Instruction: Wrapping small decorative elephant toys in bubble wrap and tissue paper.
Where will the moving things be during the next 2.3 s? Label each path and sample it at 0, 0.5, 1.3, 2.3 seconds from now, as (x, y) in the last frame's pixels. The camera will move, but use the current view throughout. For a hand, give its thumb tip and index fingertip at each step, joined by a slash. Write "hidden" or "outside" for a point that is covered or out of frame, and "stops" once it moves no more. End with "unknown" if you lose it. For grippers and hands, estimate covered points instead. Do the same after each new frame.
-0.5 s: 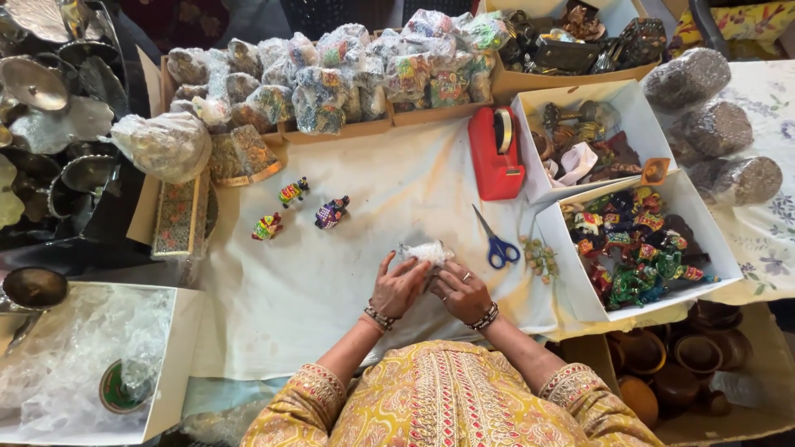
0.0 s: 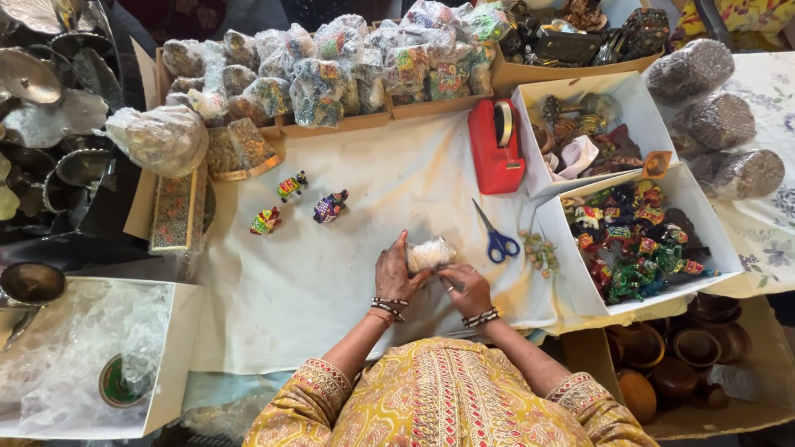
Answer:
right hand: (443, 279)/(440, 272) (439, 264)/(447, 235) (433, 265)/(433, 233) (431, 261)/(425, 235)

